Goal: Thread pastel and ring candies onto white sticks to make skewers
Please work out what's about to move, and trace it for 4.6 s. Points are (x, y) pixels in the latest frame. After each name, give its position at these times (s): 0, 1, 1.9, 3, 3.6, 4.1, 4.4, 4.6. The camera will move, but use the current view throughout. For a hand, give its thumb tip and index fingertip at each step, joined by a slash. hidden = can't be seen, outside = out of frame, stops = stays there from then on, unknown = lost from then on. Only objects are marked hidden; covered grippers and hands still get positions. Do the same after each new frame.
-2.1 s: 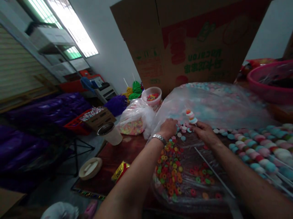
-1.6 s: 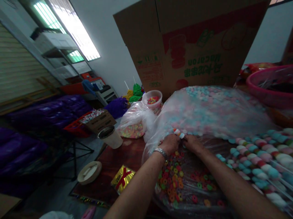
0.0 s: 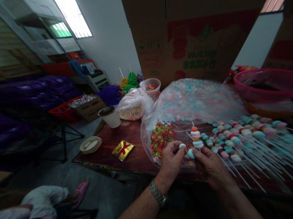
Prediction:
white stick stacked with blue, pink and ring candies: (196, 139) (193, 140) (194, 142) (186, 164) (181, 159) (180, 155) (208, 140) (261, 127)
pale blue and white candy disc: (182, 147) (183, 148) (185, 153) (173, 149) (176, 146) (175, 145) (197, 131) hidden
blue and white candy disc: (191, 153) (188, 155) (188, 153) (175, 152) (177, 149) (176, 147) (200, 133) hidden
left hand: (185, 147)/(183, 145) (186, 149)/(185, 147) (191, 157)/(189, 150) (174, 153)/(174, 146) (176, 151)/(176, 145) (177, 141)/(179, 143) (177, 130)/(177, 130) (180, 128)/(179, 133)
right hand: (193, 148)/(193, 151) (190, 150)/(191, 154) (188, 153)/(187, 148) (197, 179)/(189, 178) (189, 174)/(184, 173) (188, 174)/(181, 169) (224, 156)/(218, 157) (279, 135)/(278, 138)

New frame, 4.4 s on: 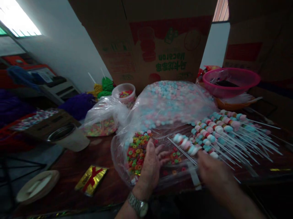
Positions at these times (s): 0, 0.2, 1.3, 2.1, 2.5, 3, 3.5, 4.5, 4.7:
white stick stacked with blue, pink and ring candies: (188, 146) (230, 124) hidden hidden hidden hidden hidden hidden hidden
thin white stick: (181, 151) (181, 151) (181, 151) (166, 140) (164, 148) (167, 159) (177, 157) (179, 203) (177, 188)
pink and white candy disc: hidden hidden hidden (151, 145) (156, 158) (161, 169) (158, 170) (154, 168) (155, 167)
white-faced pastel candy disc: hidden hidden hidden (163, 150) (159, 160) (162, 173) (158, 174) (155, 172) (155, 171)
left hand: (154, 144)/(157, 140) (159, 138)/(159, 143) (154, 138)/(157, 137) (153, 145)/(153, 145) (158, 162)/(159, 159) (164, 176)/(164, 168) (160, 170)/(159, 167) (159, 173)/(155, 165) (159, 173)/(155, 164)
right hand: (204, 161)/(199, 163) (244, 130)/(244, 133) (198, 162)/(193, 164) (160, 149)/(162, 155) (158, 157)/(160, 158) (164, 164)/(164, 174) (173, 152)/(172, 155) outside/(176, 194) (182, 213)/(171, 196)

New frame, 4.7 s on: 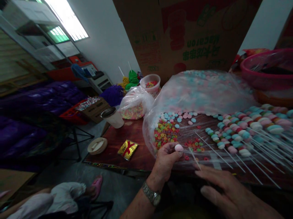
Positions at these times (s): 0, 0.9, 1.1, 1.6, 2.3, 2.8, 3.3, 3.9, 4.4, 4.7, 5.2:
thin white stick: (199, 168) (192, 166) (192, 161) (196, 149) (189, 153) (189, 149) (201, 145) (203, 143) (214, 142) (206, 141) (196, 151)
pink and white candy disc: (179, 148) (183, 155) (188, 157) (201, 151) (194, 156) (194, 152) (207, 148) (208, 147) (219, 147) (211, 146) (202, 154)
white-faced pastel candy disc: (179, 151) (182, 154) (186, 157) (198, 150) (192, 155) (191, 151) (204, 147) (205, 145) (216, 145) (208, 144) (199, 153)
red ring candy: hidden hidden hidden hidden (176, 142) (189, 146) (202, 144) (203, 142) (214, 141) (206, 140) (197, 150)
left hand: (183, 152)/(179, 146) (184, 159)/(187, 153) (187, 160)/(192, 155) (179, 142)/(178, 133) (175, 143)/(173, 141) (185, 145)/(188, 145) (189, 148)/(188, 150) (190, 139)/(192, 140) (197, 129)/(198, 129) (199, 143)/(198, 145) (186, 141)/(187, 139)
right hand: (204, 188)/(193, 173) (204, 179)/(191, 168) (201, 171)/(190, 167) (203, 158)/(198, 159) (200, 163)/(194, 164) (200, 158)/(194, 159) (208, 154)/(205, 158) (210, 151)/(205, 152) (217, 154)/(213, 152) (211, 151)/(206, 150) (208, 161)/(202, 159)

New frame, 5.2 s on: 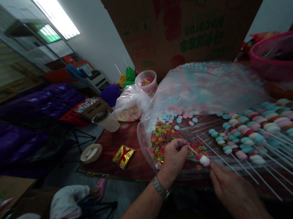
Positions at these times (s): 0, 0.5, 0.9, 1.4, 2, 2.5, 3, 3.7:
thin white stick: (199, 156) (197, 159) (194, 157) (193, 147) (186, 122) (194, 131) (186, 145) (192, 164)
pink and white candy disc: (206, 162) (201, 164) (198, 162) (197, 152) (189, 123) (198, 137) (190, 150) (200, 170)
white-faced pastel candy disc: (203, 160) (199, 162) (196, 159) (195, 150) (187, 123) (196, 134) (188, 148) (197, 167)
red ring candy: (200, 157) (197, 159) (194, 157) (194, 147) (185, 122) (194, 130) (186, 145) (193, 164)
red ring candy: (187, 145) (188, 149) (189, 150) (192, 145) (192, 136) (193, 128) (184, 143) (191, 163)
light blue candy disc: hidden hidden hidden hidden hidden (186, 144) (182, 157) (175, 151)
pale pink candy disc: hidden hidden hidden hidden hidden (191, 144) (185, 156) (179, 153)
left hand: (187, 147)/(188, 145) (186, 151)/(189, 152) (185, 151)/(189, 151) (190, 141)/(194, 142) (178, 130)/(180, 128) (190, 145)/(193, 144) (190, 161)/(190, 152) (178, 153)/(179, 150)
right hand: (213, 171)/(206, 168) (208, 171)/(201, 173) (201, 171)/(197, 174) (201, 157)/(196, 160) (191, 127)/(191, 128) (192, 145)/(190, 146) (189, 158)/(189, 165) (209, 182)/(202, 182)

